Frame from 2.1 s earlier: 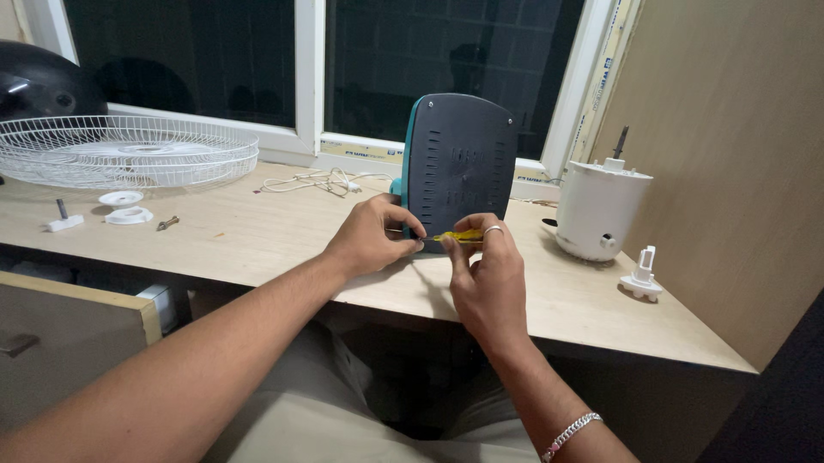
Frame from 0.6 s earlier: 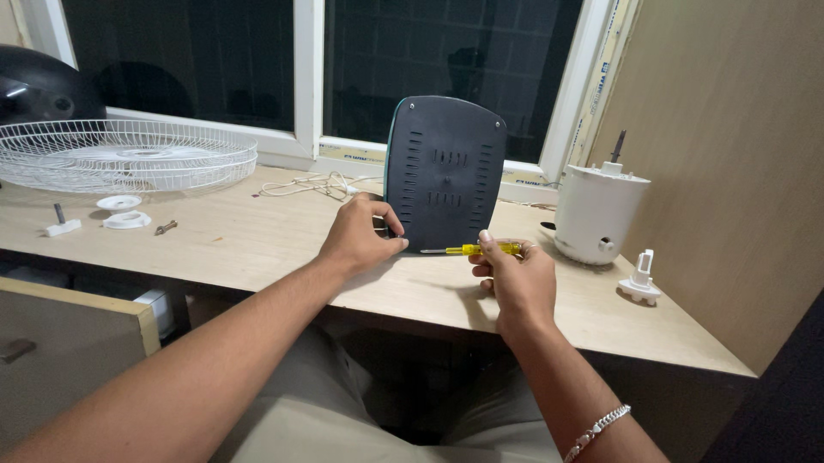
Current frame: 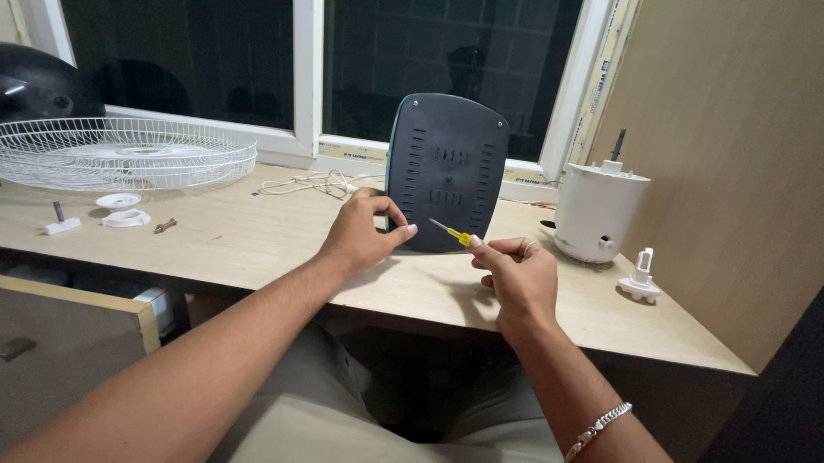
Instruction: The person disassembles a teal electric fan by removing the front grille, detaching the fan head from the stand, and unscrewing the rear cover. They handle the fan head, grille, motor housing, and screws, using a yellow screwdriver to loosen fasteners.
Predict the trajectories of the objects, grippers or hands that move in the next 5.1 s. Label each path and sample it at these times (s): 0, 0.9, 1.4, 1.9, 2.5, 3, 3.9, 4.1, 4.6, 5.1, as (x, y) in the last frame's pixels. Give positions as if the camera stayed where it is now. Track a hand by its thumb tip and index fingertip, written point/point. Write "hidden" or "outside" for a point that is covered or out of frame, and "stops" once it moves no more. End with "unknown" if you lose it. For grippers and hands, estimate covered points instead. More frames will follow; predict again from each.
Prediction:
yellow screwdriver: (463, 238) (532, 237) (534, 238) (506, 241) (479, 249) (474, 242) (422, 267) (427, 269) (440, 276) (440, 276)
left hand: (411, 231)/(399, 232) (390, 205)/(388, 203) (384, 204)/(393, 202) (387, 197)/(389, 193) (399, 212)/(401, 211) (417, 245)/(412, 243) (356, 264)/(356, 255) (322, 261)/(323, 255) (166, 240)/(161, 233) (146, 238)/(139, 231)
right hand: (474, 242)/(488, 248) (503, 224)/(488, 246) (502, 225)/(484, 247) (475, 231)/(462, 253) (455, 243)/(443, 255) (450, 240)/(443, 262) (424, 292)/(419, 259) (398, 273)/(403, 252) (274, 265)/(277, 258) (271, 262)/(278, 260)

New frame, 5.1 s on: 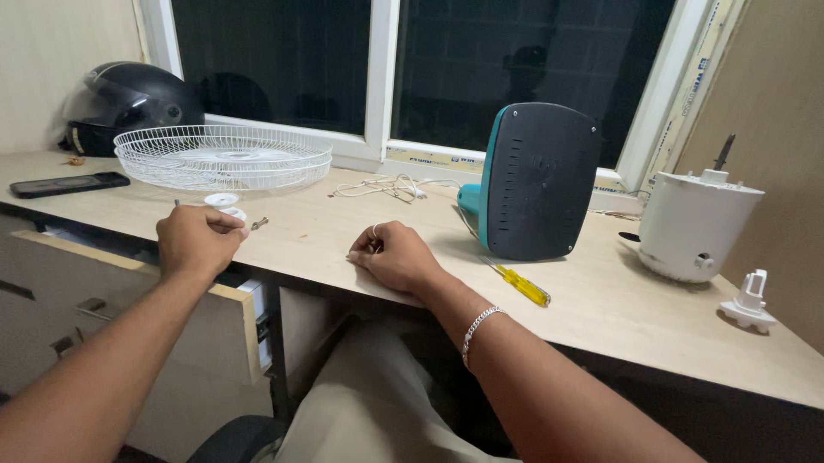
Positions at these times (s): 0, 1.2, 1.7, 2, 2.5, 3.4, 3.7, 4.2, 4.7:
teal fan base with black bottom cover: (539, 181) (545, 181) (541, 182) (536, 176) (533, 198) (538, 203) stops
yellow screwdriver: (519, 282) (519, 282) (515, 277) (517, 260) (525, 256) (519, 259) (524, 256) (523, 260) (516, 267)
small silver screw: (349, 258) (246, 235) stops
left hand: (244, 233)/(239, 227) (501, 239)/(486, 240) (494, 233)/(479, 235) (474, 199)/(467, 210) (474, 181)/(458, 184) (443, 217)/(445, 222) (471, 230)/(472, 237) (455, 226)/(456, 228) (484, 232)/(465, 217)
right hand: (350, 259)/(356, 259) (510, 260)/(513, 260) (505, 281)/(518, 279) (528, 267)/(530, 268) (535, 262)/(534, 265) (526, 266)/(528, 267) (530, 263)/(530, 265) (530, 266)/(534, 273) (525, 266)/(530, 274)

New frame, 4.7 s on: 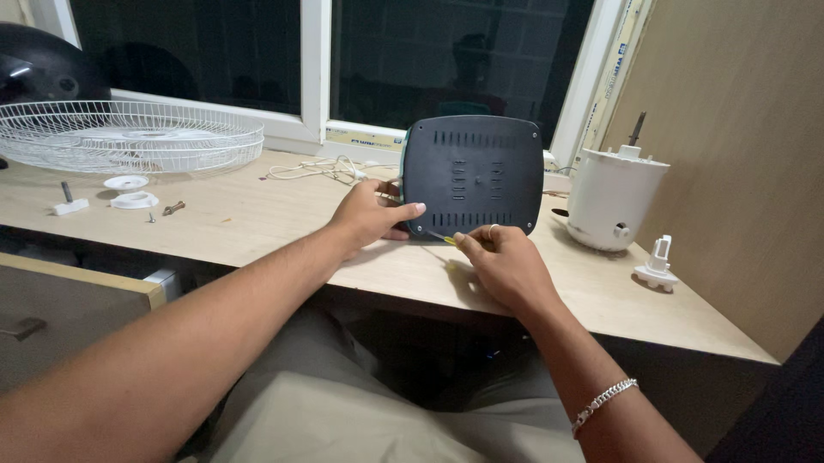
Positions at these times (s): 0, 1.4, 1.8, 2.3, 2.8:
left hand: (420, 207)/(402, 194) (419, 224)/(413, 209) (421, 227)/(412, 212) (422, 227)/(412, 212) (420, 234)/(416, 213)
right hand: (459, 240)/(465, 248) (453, 243)/(458, 253) (448, 245)/(455, 240) (451, 250)/(450, 235) (455, 237)/(462, 237)

